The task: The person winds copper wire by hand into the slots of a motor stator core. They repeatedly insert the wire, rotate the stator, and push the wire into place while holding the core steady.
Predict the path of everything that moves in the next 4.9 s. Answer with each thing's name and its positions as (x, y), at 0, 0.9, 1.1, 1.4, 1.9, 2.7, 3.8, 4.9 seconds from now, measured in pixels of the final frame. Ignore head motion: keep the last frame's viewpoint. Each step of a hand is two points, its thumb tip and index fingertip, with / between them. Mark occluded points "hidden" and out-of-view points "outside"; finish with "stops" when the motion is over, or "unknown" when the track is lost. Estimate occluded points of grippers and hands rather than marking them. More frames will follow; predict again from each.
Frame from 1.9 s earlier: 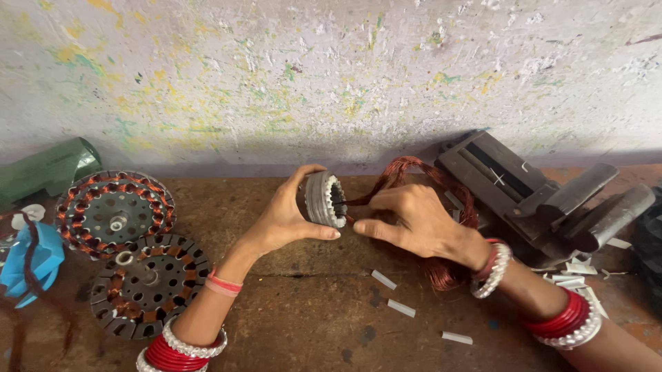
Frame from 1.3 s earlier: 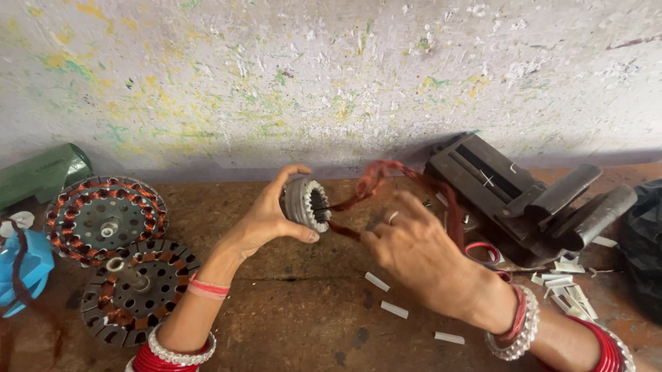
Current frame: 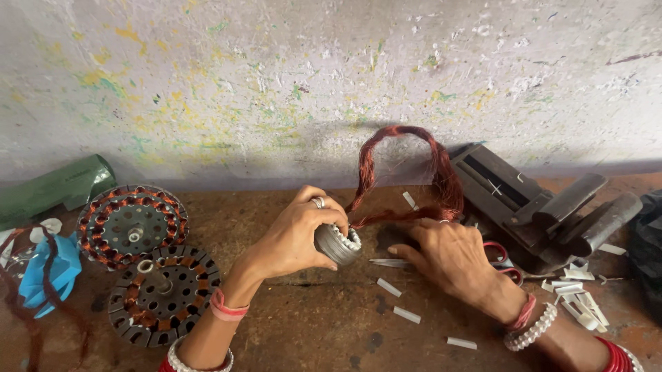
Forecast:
grey metal stator core with white slot liners: (337, 242) (348, 245) (341, 224) (338, 218) (358, 220) (350, 233) (342, 214) (354, 218)
large looped coil of copper wire: (401, 131) (337, 128) (329, 130) (329, 131) (297, 161) (296, 154) (293, 148) (298, 141)
left hand: (333, 271)/(340, 236) (360, 268)/(348, 238) (360, 229)/(339, 194) (346, 209)/(333, 193) (356, 225)/(332, 198) (357, 267)/(367, 205) (352, 254)/(348, 184) (328, 233)/(338, 211)
right hand: (396, 252)/(407, 232) (390, 182)/(389, 174) (382, 183)/(388, 173) (347, 249)/(356, 193) (371, 221)/(366, 187) (377, 270)/(367, 245) (387, 234)/(381, 214) (371, 240)/(382, 233)

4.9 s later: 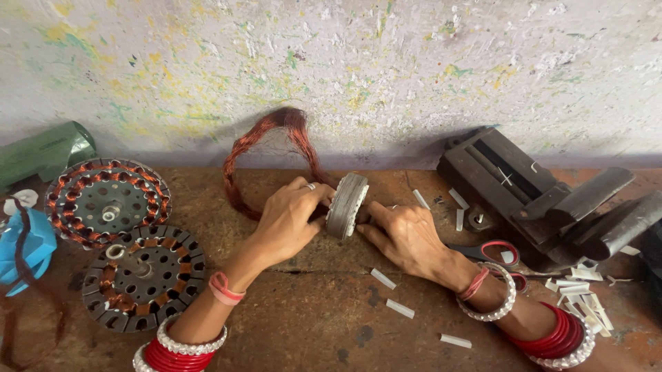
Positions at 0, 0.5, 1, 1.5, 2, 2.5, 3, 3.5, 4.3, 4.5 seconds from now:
grey metal stator core with white slot liners: (346, 206) (345, 210) (339, 217) (338, 219) (341, 216) (343, 212) (340, 212) (340, 213) (341, 212) (345, 209)
large looped coil of copper wire: (288, 118) (288, 118) (281, 115) (281, 113) (285, 115) (287, 116) (285, 117) (286, 122) (285, 132) (288, 136)
left hand: (318, 220)/(330, 197) (318, 216)/(325, 204) (322, 227)/(326, 207) (324, 213)/(327, 205) (306, 214)/(331, 198) (312, 238)/(334, 178) (343, 261)/(331, 189) (345, 261)/(332, 194) (343, 257)/(330, 197) (345, 255)/(327, 189)
right hand: (364, 230)/(376, 223) (356, 238)/(363, 162) (353, 234)/(349, 181) (367, 208)/(355, 183) (371, 210)/(361, 182) (358, 231)/(376, 209) (353, 245)/(371, 198) (352, 239)/(369, 202) (359, 231)/(369, 214) (372, 228)/(376, 211)

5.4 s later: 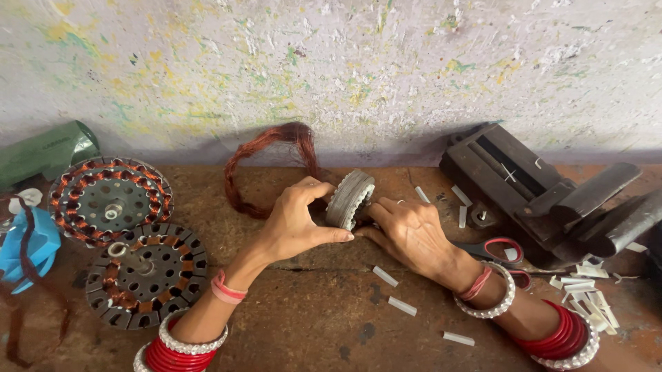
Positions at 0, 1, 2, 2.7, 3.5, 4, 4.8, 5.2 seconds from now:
grey metal stator core with white slot liners: (350, 200) (349, 205) (352, 202) (349, 214) (351, 216) (356, 213) (357, 212) (356, 203)
large looped coil of copper wire: (294, 132) (294, 135) (289, 145) (286, 144) (292, 146) (293, 141) (297, 136) (303, 139)
left hand: (350, 241)/(339, 200) (347, 249)/(329, 208) (324, 221)/(329, 207) (314, 219)/(327, 211) (334, 215)/(333, 202) (333, 216)/(332, 210) (337, 218)/(336, 209) (357, 235)/(342, 178)
right hand: (362, 233)/(372, 215) (367, 241)/(371, 214) (372, 222)/(381, 217) (344, 267)/(356, 169) (353, 254)/(354, 176) (353, 250)/(359, 173) (353, 249)/(362, 170) (345, 253)/(368, 161)

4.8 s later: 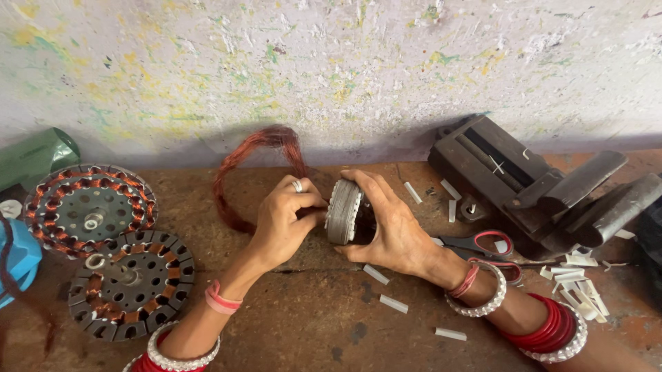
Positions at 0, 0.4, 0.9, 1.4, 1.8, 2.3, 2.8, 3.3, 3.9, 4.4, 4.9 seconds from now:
grey metal stator core with white slot liners: (343, 212) (342, 202) (344, 200) (346, 202) (347, 203) (346, 205) (344, 201) (349, 204) (341, 197) (346, 198) (349, 204)
left hand: (324, 217)/(323, 209) (345, 234)/(327, 177) (346, 232)/(335, 174) (347, 239)/(338, 177) (346, 241)/(337, 180) (347, 243)/(338, 173) (348, 240)/(336, 175) (349, 241)/(335, 178) (343, 223)/(331, 172) (347, 231)/(331, 175) (340, 248)/(330, 185)
right hand: (341, 249)/(346, 168) (333, 254)/(353, 159) (374, 224)/(365, 207) (361, 235)/(358, 220) (358, 234)/(362, 218) (361, 235)/(363, 217) (366, 232)/(362, 214) (363, 231)/(370, 225) (359, 227)/(365, 209) (365, 227)/(369, 217) (387, 200)/(394, 171)

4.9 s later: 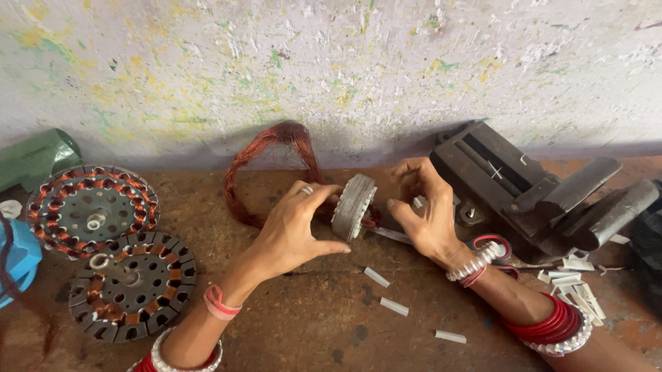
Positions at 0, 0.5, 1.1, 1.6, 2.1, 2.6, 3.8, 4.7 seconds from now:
grey metal stator core with white slot liners: (354, 207) (358, 199) (368, 198) (356, 207) stops
large looped coil of copper wire: (289, 132) (272, 157) (274, 157) (257, 153) (285, 142) (293, 140) stops
left hand: (345, 250)/(335, 188) (330, 220)/(324, 214) (340, 225)/(333, 207) (337, 215)/(336, 208) (360, 250)/(338, 176) (351, 247)/(338, 173) (356, 258)/(343, 179) (353, 253)/(340, 168)
right hand: (391, 203)/(397, 174) (355, 243)/(359, 161) (373, 241)/(362, 166) (353, 251)/(352, 173) (339, 254)/(357, 170) (384, 231)/(375, 217) (360, 249)/(355, 223) (362, 247)/(362, 228)

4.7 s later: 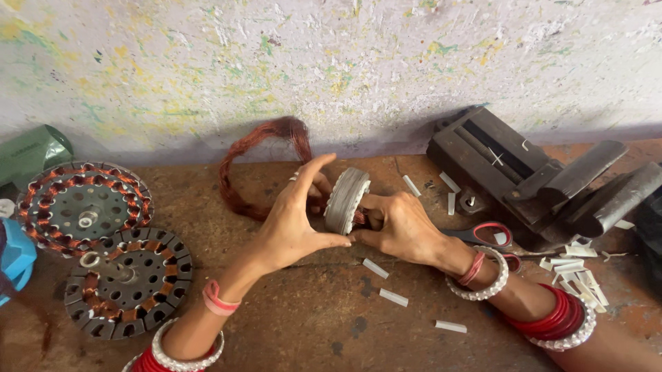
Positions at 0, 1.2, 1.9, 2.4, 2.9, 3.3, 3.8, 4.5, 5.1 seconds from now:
large looped coil of copper wire: (289, 127) (268, 142) (272, 143) (271, 145) (284, 133) (286, 136) (289, 134) (274, 134) (271, 142)
left hand: (348, 245)/(334, 158) (322, 220)/(324, 196) (343, 229)/(338, 171) (343, 233)/(334, 173) (352, 249)/(338, 172) (348, 246)/(343, 173) (353, 243)/(345, 174) (348, 252)/(352, 178) (348, 244)/(341, 174)
right hand: (358, 239)/(357, 219) (362, 215)/(362, 209) (364, 196)/(360, 216) (366, 235)/(359, 209) (367, 232)/(362, 213) (360, 229)/(352, 219) (370, 234)/(366, 212) (368, 229)/(361, 214) (363, 211)/(353, 202)

